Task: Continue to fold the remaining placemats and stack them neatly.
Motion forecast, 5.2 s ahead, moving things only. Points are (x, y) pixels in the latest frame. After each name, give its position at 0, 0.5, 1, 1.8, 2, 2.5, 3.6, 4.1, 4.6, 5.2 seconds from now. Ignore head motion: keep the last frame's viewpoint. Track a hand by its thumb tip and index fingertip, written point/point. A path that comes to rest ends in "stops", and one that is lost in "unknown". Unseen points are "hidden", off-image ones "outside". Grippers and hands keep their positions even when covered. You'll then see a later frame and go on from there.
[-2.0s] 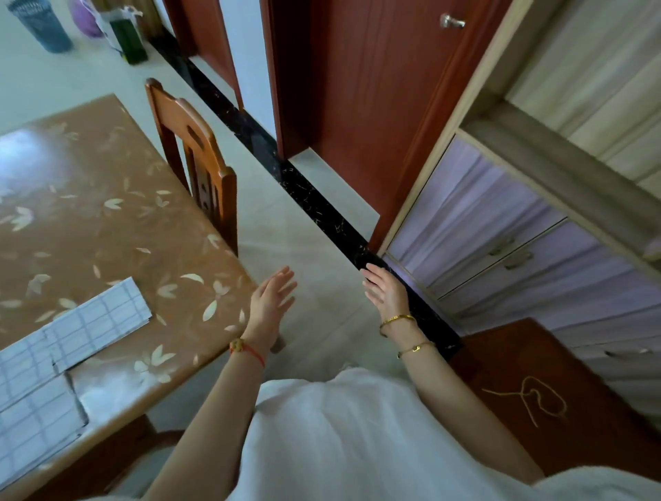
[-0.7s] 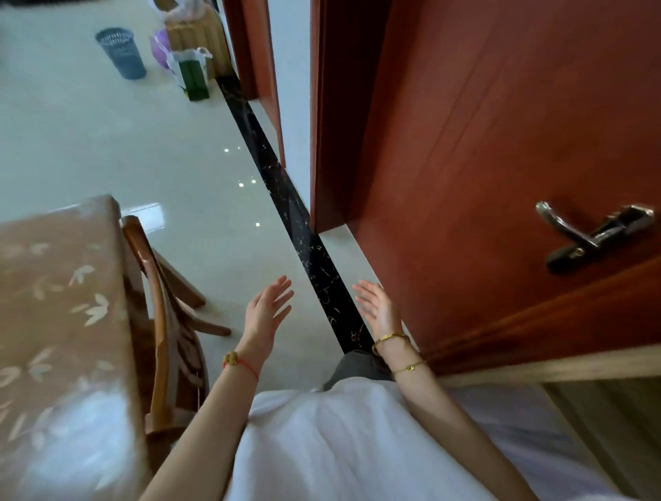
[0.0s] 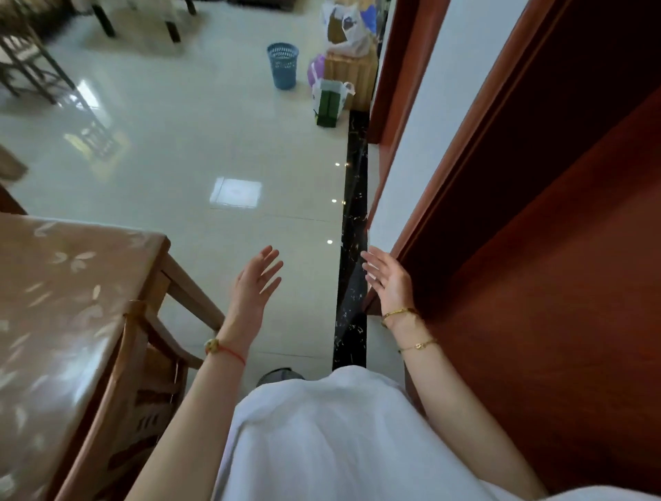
left hand: (262, 259)/(273, 249) (213, 180)/(220, 171) (141, 101)/(148, 96) (2, 51)/(6, 53) outside outside outside outside outside outside
right hand: (380, 254)/(365, 249) (319, 162)/(304, 164) (245, 85)/(232, 90) (91, 24)/(79, 32) (57, 24)/(46, 33) outside outside outside outside outside

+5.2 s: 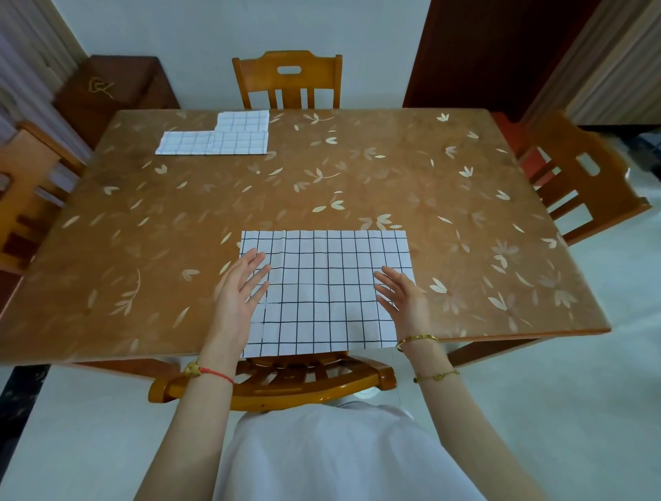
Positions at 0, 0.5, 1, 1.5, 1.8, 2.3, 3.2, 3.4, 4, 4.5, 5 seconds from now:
white placemat with black grid pattern: (325, 289) (325, 289) (324, 296) (323, 307) (322, 306) (322, 298) (299, 224) (299, 183) (318, 100) (317, 135) (314, 199)
left hand: (247, 260)/(258, 253) (225, 301)/(231, 292) (234, 325)/(224, 316) (236, 338)/(218, 341) (234, 334)/(224, 340) (220, 322)/(217, 327) (197, 132)/(193, 133) (182, 52)/(179, 54) outside outside (199, 30)/(200, 29)
right hand: (396, 275)/(383, 269) (342, 253)/(337, 252) (273, 231)/(271, 231) (251, 238)/(247, 226) (252, 241)/(249, 225) (259, 224)/(265, 224) (365, 116)/(368, 127) (391, 56)/(391, 54) outside outside (425, 45)/(422, 53)

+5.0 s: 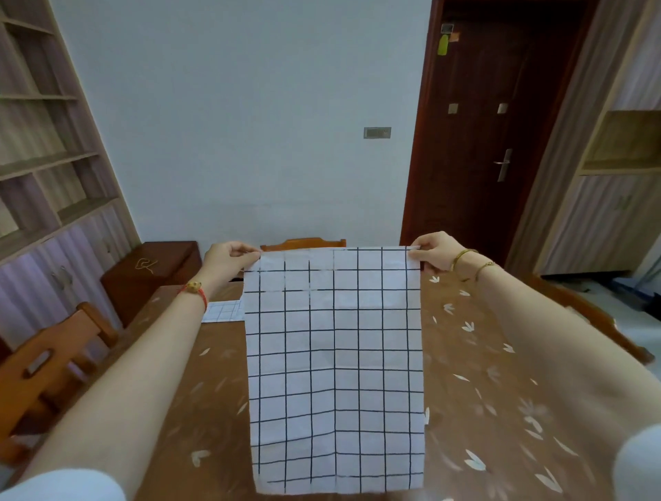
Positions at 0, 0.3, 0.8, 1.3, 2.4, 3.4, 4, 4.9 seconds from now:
white placemat with black grid pattern: (335, 367) (334, 398) (325, 416) (324, 406) (323, 433) (325, 433) (333, 449) (337, 473)
left hand: (259, 254)/(259, 253) (264, 294)/(265, 294) (264, 334)/(268, 332) (259, 367)/(262, 365) (262, 479)/(265, 471) (267, 485)/(257, 481) (272, 496)/(266, 496) (278, 473)/(265, 475)
right hand: (414, 255)/(413, 259) (403, 291)/(404, 297) (392, 328)/(392, 334) (389, 365)/(391, 372) (395, 477)/(395, 467) (399, 479)/(398, 471) (410, 486)/(411, 483) (388, 460)/(390, 453)

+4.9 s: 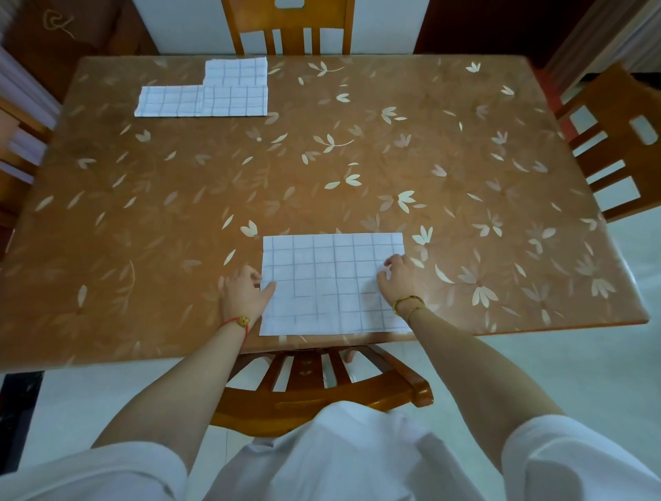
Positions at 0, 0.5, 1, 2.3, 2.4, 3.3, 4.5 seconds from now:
white placemat with black grid pattern: (333, 283) (335, 282) (333, 282) (334, 283) (335, 283) (352, 279) (373, 283)
left hand: (273, 282)/(259, 283) (277, 262)/(273, 234) (271, 265)/(272, 236) (277, 241)/(272, 233) (279, 242)/(272, 239) (330, 217)/(329, 220) (339, 270)/(338, 268)
right hand: (384, 273)/(387, 267) (298, 256)/(296, 233) (320, 250)/(316, 231) (337, 279)/(341, 233) (337, 278)/(340, 233) (338, 285)/(339, 234) (403, 263)/(405, 257)

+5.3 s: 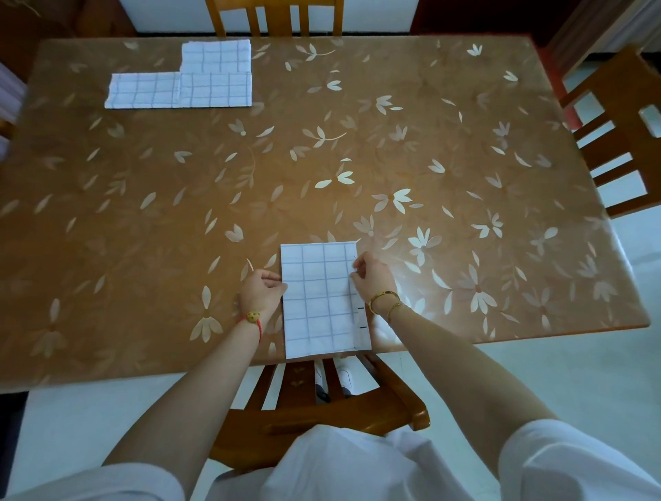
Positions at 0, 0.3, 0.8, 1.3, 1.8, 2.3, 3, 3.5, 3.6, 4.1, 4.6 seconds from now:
left hand: (286, 287)/(279, 281) (279, 276)/(280, 261) (290, 275)/(285, 245) (289, 274)/(283, 243) (283, 277)/(274, 247) (279, 279)/(272, 249) (277, 274)/(283, 248) (253, 342)/(290, 311) (248, 350)/(293, 328) (253, 361)/(295, 348) (282, 296)/(277, 284)
right hand: (358, 275)/(356, 269) (344, 263)/(344, 254) (305, 267)/(301, 243) (345, 252)/(348, 235) (320, 269)/(307, 244) (326, 270)/(319, 244) (325, 272)/(316, 244) (323, 274)/(316, 245) (323, 274)/(316, 245) (323, 276)/(320, 244) (349, 292)/(353, 285)

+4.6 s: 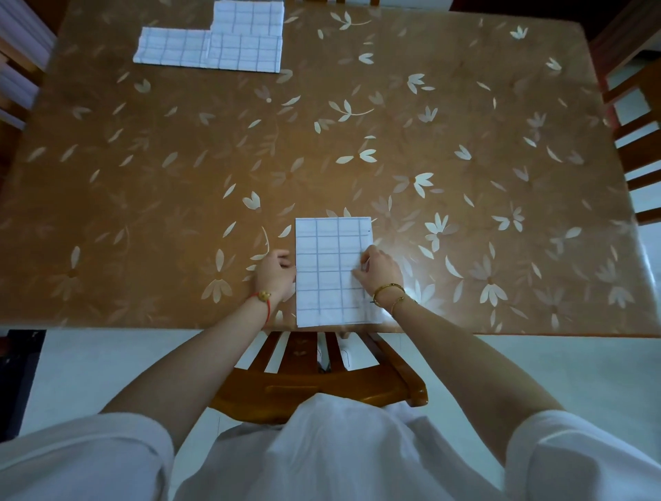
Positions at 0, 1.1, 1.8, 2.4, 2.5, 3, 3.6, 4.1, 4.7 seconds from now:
white placemat with black grid pattern: (337, 271) (337, 292) stops
left hand: (294, 266)/(289, 254) (290, 272)/(300, 273) (302, 268)/(307, 260) (302, 285)/(300, 255) (303, 286)/(300, 256) (304, 286)/(302, 256) (291, 291)/(305, 256) (278, 329)/(303, 307) (282, 330)/(305, 303)
right hand: (360, 270)/(365, 264) (385, 263)/(380, 267) (386, 268)/(382, 256) (335, 268)/(331, 251) (320, 275)/(317, 253) (367, 281)/(367, 258) (335, 281)/(334, 258) (336, 282)/(334, 258) (321, 334)/(312, 311)

